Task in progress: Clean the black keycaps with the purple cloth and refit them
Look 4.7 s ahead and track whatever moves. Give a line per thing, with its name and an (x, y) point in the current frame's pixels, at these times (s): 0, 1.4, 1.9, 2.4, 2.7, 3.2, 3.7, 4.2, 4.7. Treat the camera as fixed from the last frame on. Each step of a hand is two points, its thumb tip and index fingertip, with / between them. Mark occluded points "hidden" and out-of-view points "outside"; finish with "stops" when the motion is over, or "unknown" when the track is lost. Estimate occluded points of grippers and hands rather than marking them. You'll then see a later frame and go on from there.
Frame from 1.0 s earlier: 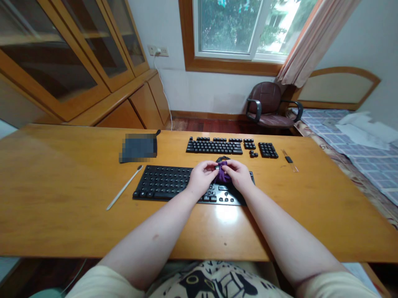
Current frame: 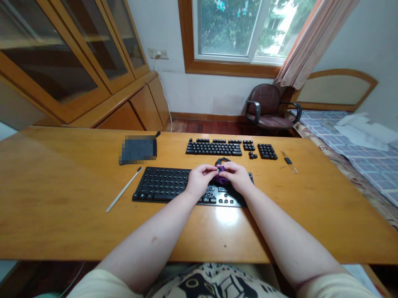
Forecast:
purple cloth: (222, 175) (223, 176) (221, 179) (221, 182) (221, 181) (226, 174) (230, 168) stops
black keycap: (218, 170) (217, 169) hidden hidden hidden (216, 173) (216, 172) (217, 174) (221, 182)
left hand: (217, 172)/(216, 170) (219, 174)/(217, 166) (216, 176)/(217, 173) (214, 178)/(218, 173) (215, 177)/(218, 173) (218, 176)/(217, 172) (217, 175)/(221, 170) (220, 177)/(220, 171) (218, 187)/(227, 177)
right hand: (220, 174)/(219, 170) (224, 167)/(218, 167) (217, 177)/(216, 169) (219, 175)/(218, 174) (218, 177)/(218, 175) (226, 165)/(224, 164) (234, 159)/(232, 159) stops

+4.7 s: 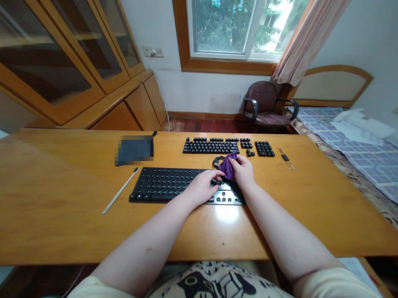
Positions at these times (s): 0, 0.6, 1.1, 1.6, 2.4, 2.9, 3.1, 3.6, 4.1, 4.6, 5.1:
black keycap: (219, 180) (223, 196) (222, 194) (222, 196) (222, 195) (221, 195) (220, 196) (220, 197) (221, 197) (221, 199) hidden
left hand: (216, 186)/(224, 176) (221, 203)/(229, 192) (218, 201)/(227, 194) (219, 202)/(227, 195) (218, 202)/(227, 195) (218, 202)/(226, 194) (219, 200)/(224, 192) (220, 198)/(224, 197) (221, 197)/(224, 199) (220, 200)/(223, 201) (223, 202)/(222, 203)

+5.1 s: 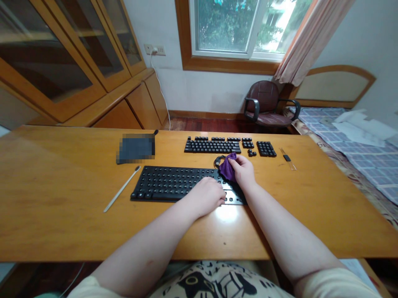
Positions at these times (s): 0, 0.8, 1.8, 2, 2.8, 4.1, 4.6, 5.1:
purple cloth: (228, 166) (228, 168) (257, 155) (255, 155) (235, 168) (222, 170) (223, 176) (221, 176)
black keycap: (251, 155) (251, 155) (250, 155) (250, 154) (222, 169) (215, 168) stops
left hand: (224, 201)/(223, 203) (222, 199)/(223, 172) (222, 182)/(226, 179) (222, 182)/(226, 179) (222, 180)/(224, 170) (215, 172)/(216, 167) (216, 172)/(216, 167) (216, 173)/(217, 170)
right hand: (230, 159)/(228, 159) (229, 159)/(228, 159) (253, 157)/(253, 152) (251, 158)/(252, 155) (226, 168)/(224, 167) (224, 169)/(222, 162) (222, 170)/(220, 166) (220, 174)/(217, 166)

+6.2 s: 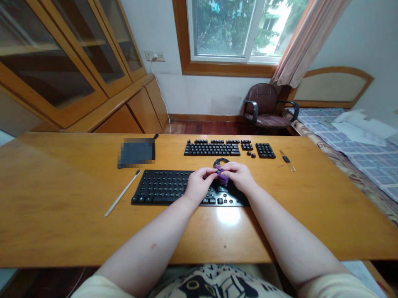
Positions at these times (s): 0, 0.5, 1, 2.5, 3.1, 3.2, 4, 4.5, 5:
purple cloth: (223, 176) (222, 176) (222, 175) (221, 176) (220, 175) (219, 177) (218, 181) (228, 167) (230, 166)
black keycap: (217, 171) (217, 171) (217, 170) (217, 170) (216, 172) (215, 173) (217, 174) (219, 174) (227, 190)
left hand: (217, 175)/(217, 172) (218, 176)/(216, 170) (217, 174)/(219, 167) (216, 172)/(217, 169) (216, 176)/(217, 170) (215, 176)/(217, 171) (215, 179)/(218, 174) (219, 177)/(218, 172) (228, 194)/(232, 190)
right hand: (221, 173)/(220, 171) (222, 172)/(220, 170) (222, 171)/(220, 169) (221, 173)/(218, 172) (221, 172)/(219, 170) (219, 175)/(217, 169) (217, 177)/(218, 174) (230, 161)/(227, 163) (235, 157)/(232, 160)

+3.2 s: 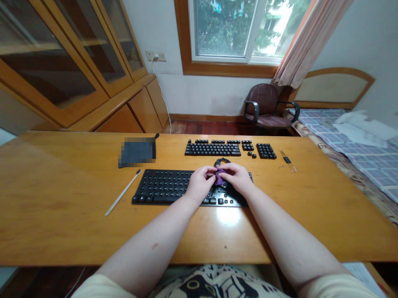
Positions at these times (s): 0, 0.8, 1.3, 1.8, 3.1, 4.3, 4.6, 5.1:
purple cloth: (220, 177) (219, 181) (228, 168) stops
black keycap: (216, 173) (218, 174) (219, 174) (228, 190) (228, 193) (227, 200) stops
left hand: (215, 176)/(217, 171) (215, 179)/(219, 174) (220, 177)/(219, 172) (228, 194)/(232, 190) (230, 197)/(234, 194) (226, 205)/(230, 203) stops
right hand: (219, 175)/(218, 170) (218, 177)/(219, 175) (231, 161)/(227, 163) (236, 157)/(233, 160) stops

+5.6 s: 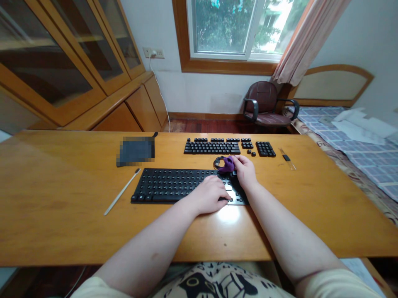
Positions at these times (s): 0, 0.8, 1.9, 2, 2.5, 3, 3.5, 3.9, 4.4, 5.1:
purple cloth: (228, 166) (230, 166) (248, 163) (248, 163) (230, 170) (221, 178) (222, 170) (220, 177) (222, 178) (220, 182)
black keycap: (253, 154) (253, 154) hidden hidden (228, 165) (215, 172) stops
left hand: (229, 202)/(232, 202) (228, 200)/(228, 179) (221, 181)/(224, 179) (221, 181)/(224, 179) (215, 176)/(219, 163) (217, 176)/(220, 171) (214, 173)/(217, 166) (213, 171)/(215, 167) (215, 174)/(217, 171) (215, 172)/(215, 167)
right hand: (233, 157)/(229, 160) (235, 156)/(232, 159) (253, 158)/(253, 158) (253, 159)/(253, 159) (228, 165)/(230, 161) (220, 170)/(221, 167) (223, 167)/(223, 156) (223, 168)/(218, 162) (225, 165)/(221, 161) (220, 173)/(219, 168)

